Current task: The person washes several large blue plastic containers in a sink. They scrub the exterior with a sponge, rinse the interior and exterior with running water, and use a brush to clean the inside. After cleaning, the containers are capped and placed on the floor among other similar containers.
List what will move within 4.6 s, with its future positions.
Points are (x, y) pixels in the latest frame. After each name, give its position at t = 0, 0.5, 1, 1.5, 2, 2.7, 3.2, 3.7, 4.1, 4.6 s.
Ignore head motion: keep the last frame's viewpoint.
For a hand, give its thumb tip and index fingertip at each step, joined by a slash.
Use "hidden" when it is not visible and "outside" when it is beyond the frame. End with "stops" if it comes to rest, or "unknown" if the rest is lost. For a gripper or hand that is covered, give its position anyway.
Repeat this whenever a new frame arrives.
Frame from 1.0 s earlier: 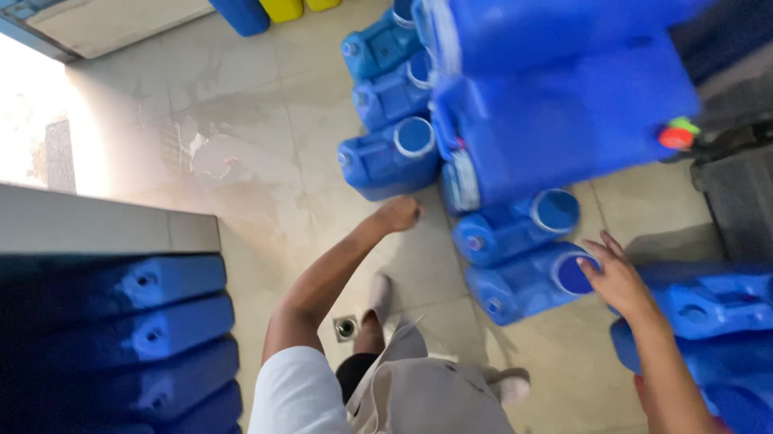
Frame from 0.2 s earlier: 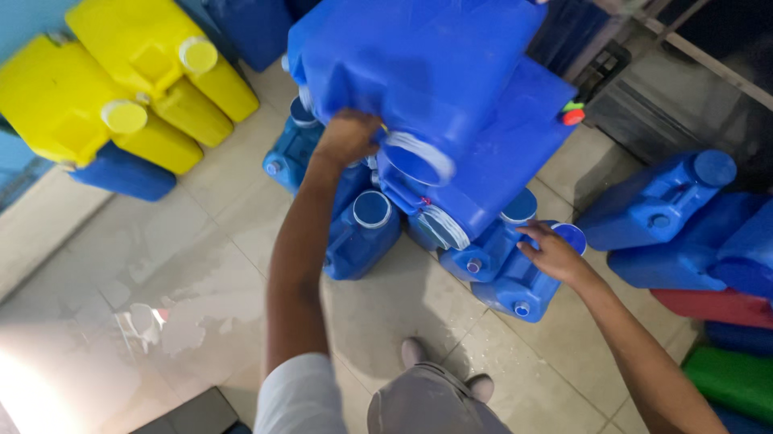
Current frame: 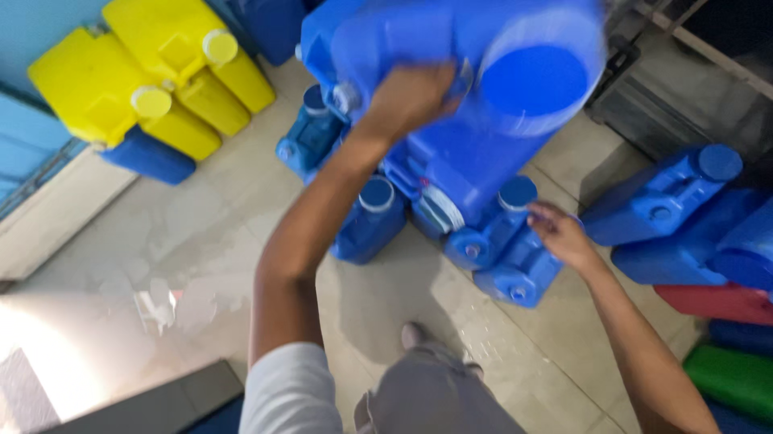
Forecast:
blue jerrycan with dark blue cap: (465, 70) (710, 182) (510, 341) (409, 273) (408, 275) (408, 275) hidden hidden hidden hidden
blue jerrycan with pink tie on handle: (471, 166) (471, 166) (471, 166) (471, 166) (471, 166) (535, 164) hidden hidden outside outside
white plastic cap seal strip: (443, 207) (443, 207) (443, 207) (443, 207) (443, 207) (555, 218) hidden outside outside outside
left hand: (454, 102)/(448, 71) (721, 123)/(672, 126) (520, 335)/(512, 323) (422, 282)/(416, 268) (399, 233)/(397, 218) (486, 180)/(484, 163) outside unknown
right hand: (528, 222)/(525, 206) outside (666, 328)/(694, 312) (570, 312)/(588, 290) (546, 302)/(565, 287) (620, 401)/(644, 390) outside outside outside outside

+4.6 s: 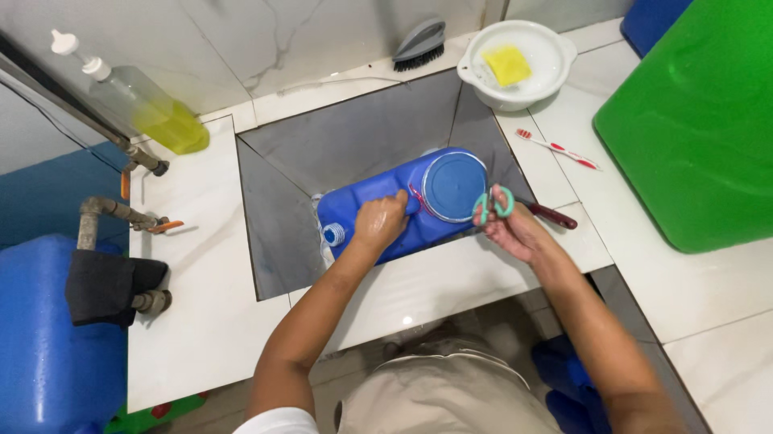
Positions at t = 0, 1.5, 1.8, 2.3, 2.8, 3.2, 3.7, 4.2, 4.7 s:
blue jerrycan with pink tie on handle: (401, 207) (406, 213) (404, 214) (387, 184) (361, 192) (357, 197) (362, 188) (373, 175) (377, 175)
scissors with mint green handles: (493, 197) (462, 146) (422, 148) (366, 91) (438, 146) (465, 136) (449, 171) (439, 201) (458, 182)
white plastic cap seal strip: (454, 218) (465, 230) (465, 231) (359, 125) (401, 128) (413, 144) (431, 160) hidden hidden
left hand: (403, 212)/(396, 204) (405, 220)/(400, 214) (403, 221)/(398, 215) (375, 166)/(370, 168) (322, 171)/(316, 175) (308, 181)/(301, 187) (341, 146)/(343, 149) (369, 137)/(374, 142) (386, 144)/(390, 152)
right hand: (499, 188)/(484, 210) (470, 158)/(472, 145) (433, 155)/(428, 141) (357, 114)/(358, 106) (455, 152)/(454, 140) (487, 140)/(486, 133) (438, 167)/(438, 178) (447, 189)/(433, 220) (447, 181)/(458, 171)

